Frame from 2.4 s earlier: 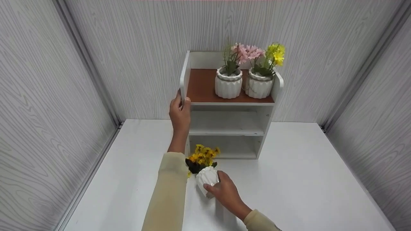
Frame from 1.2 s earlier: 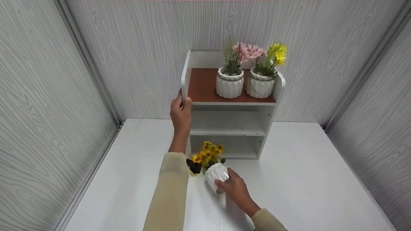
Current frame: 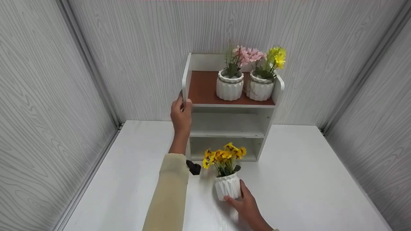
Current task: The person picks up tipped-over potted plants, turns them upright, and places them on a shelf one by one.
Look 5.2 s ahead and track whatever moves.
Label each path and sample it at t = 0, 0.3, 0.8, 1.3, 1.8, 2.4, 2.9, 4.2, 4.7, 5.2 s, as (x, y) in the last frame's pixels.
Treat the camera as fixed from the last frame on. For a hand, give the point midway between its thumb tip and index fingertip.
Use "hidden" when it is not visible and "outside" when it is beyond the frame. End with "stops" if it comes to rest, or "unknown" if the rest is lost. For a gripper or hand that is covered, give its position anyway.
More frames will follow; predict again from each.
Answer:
white pot of yellow daisies: (227, 184) (229, 187) (230, 190) (227, 184) (222, 181) (222, 179) (223, 179) (223, 180) (223, 181) (227, 174)
right hand: (229, 184) (228, 185) (229, 189) (227, 182) (224, 177) (224, 175) (227, 172) (221, 170) (222, 171) (225, 165)

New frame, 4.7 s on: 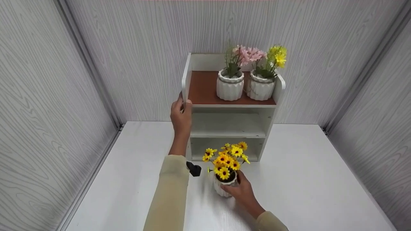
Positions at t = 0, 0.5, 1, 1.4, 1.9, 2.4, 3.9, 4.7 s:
white pot of yellow daisies: (225, 182) (228, 175) (221, 155) (216, 136) (211, 114) (206, 101) (205, 93) (204, 87)
right hand: (223, 171) (226, 165) (220, 146) (214, 126) (209, 104) (203, 91) (203, 81) (204, 77)

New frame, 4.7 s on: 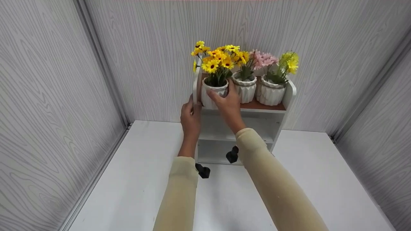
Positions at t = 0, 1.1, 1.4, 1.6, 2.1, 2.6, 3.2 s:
left hand: (193, 95) (193, 96) (193, 96) (193, 95) (194, 96) (194, 96) (201, 115)
right hand: (216, 80) (214, 76) (214, 76) (214, 77) (224, 96) (253, 134) (276, 143)

